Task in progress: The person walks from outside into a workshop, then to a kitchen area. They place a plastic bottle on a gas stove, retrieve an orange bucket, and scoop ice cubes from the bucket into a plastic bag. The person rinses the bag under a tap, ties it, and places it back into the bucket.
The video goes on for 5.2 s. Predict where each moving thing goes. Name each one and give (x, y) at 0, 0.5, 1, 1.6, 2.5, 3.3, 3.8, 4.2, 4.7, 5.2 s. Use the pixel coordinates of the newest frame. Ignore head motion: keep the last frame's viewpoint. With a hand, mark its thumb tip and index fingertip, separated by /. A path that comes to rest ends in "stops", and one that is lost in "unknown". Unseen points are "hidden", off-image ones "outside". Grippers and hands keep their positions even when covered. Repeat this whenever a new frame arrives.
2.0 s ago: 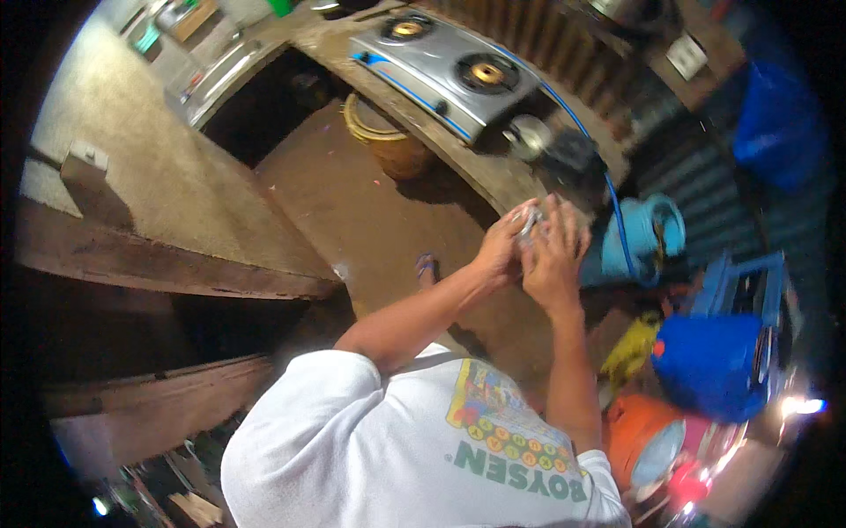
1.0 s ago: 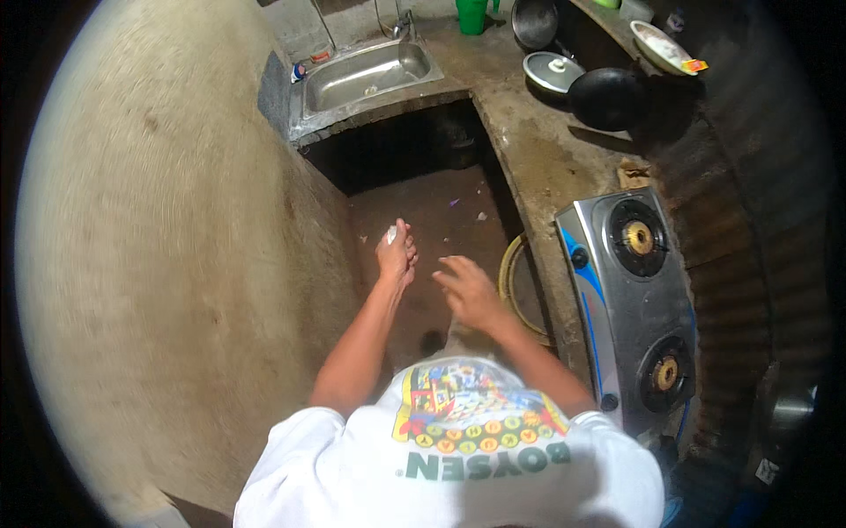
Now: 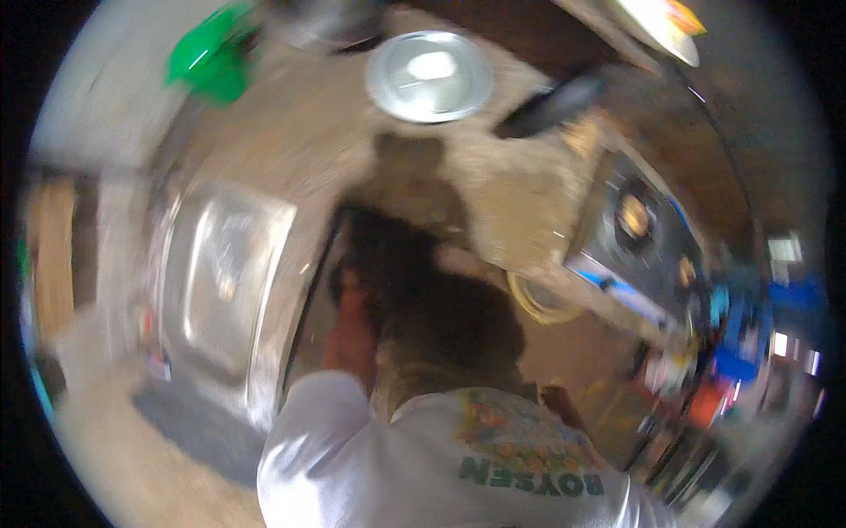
left hand: (373, 254)/(367, 244) (454, 286)/(446, 282) (647, 377)/(649, 366) (703, 373)/(703, 369) (696, 371)/(696, 367) (688, 362)/(687, 360) (670, 355)/(669, 350) (652, 361)/(653, 353) (631, 398)/(631, 390) (615, 405)/(614, 396)
right hand: (539, 398)/(538, 392) (528, 402)/(533, 396) (601, 403)/(605, 401) (673, 404)/(674, 401) (636, 420)/(629, 422) (645, 423)/(639, 421) (662, 421)/(657, 420) (733, 397)/(736, 393) (726, 390)/(726, 385) (698, 391)/(696, 387)

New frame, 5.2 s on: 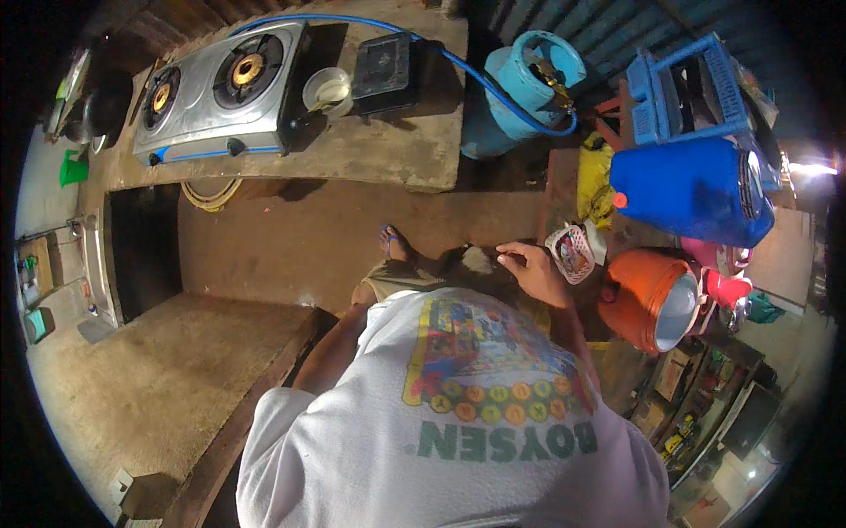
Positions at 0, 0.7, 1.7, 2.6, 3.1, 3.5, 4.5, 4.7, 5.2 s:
yellow cigarette pack: hidden (373, 248) (430, 195) (441, 224) (440, 197) (443, 204) (376, 217) (329, 224) (312, 277)
white cigarette with orange filter: hidden hidden (754, 176) (603, 242) (474, 193) (459, 208) hidden hidden hidden
left hand: (377, 305)/(379, 290) (343, 250)/(342, 220) (404, 167)/(430, 156) (399, 200)/(455, 181) (407, 157)/(442, 163) (412, 158)/(448, 167) (325, 185)/(373, 170) (273, 226)/(298, 192) (296, 283)/(271, 257)
right hand: (502, 257)/(502, 247) (386, 241)/(371, 222) (771, 182)/(773, 173) (631, 288)/(641, 258) (500, 207)/(500, 184) (480, 222)/(478, 202) (416, 213)/(405, 156) (373, 223)/(358, 199) (336, 264)/(330, 253)

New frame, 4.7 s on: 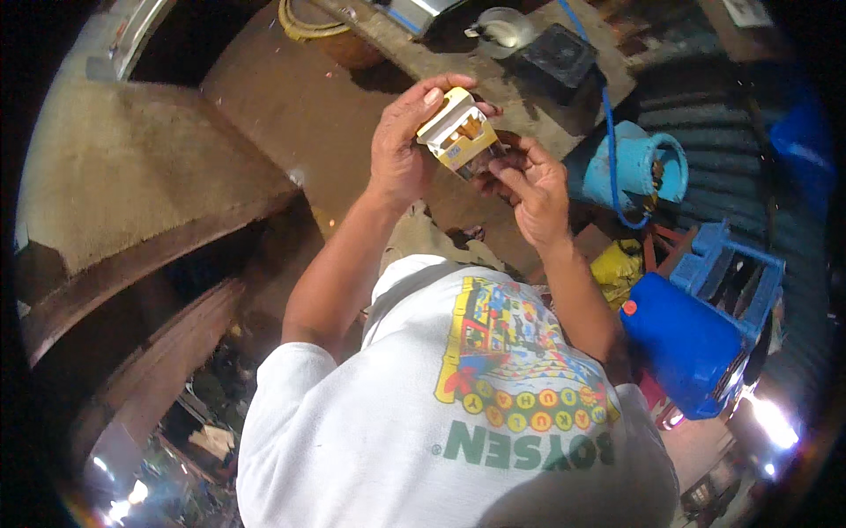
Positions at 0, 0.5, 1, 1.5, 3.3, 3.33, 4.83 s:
yellow cigarette pack: (463, 136) (365, 164) (388, 226) (359, 232) hidden hidden hidden
left hand: (429, 89)/(470, 85) (352, 157)/(345, 114) (393, 237)/(396, 228) (364, 240)/(365, 227) (368, 217)/(372, 212) (373, 216)/(377, 211) (591, 232)/(593, 225)
right hand: (492, 170)/(493, 139) (394, 170)/(395, 155) (481, 221)/(487, 208) (432, 221)/(434, 212) (471, 287)/(475, 282) (472, 291)/(476, 285) (683, 440)/(690, 436)

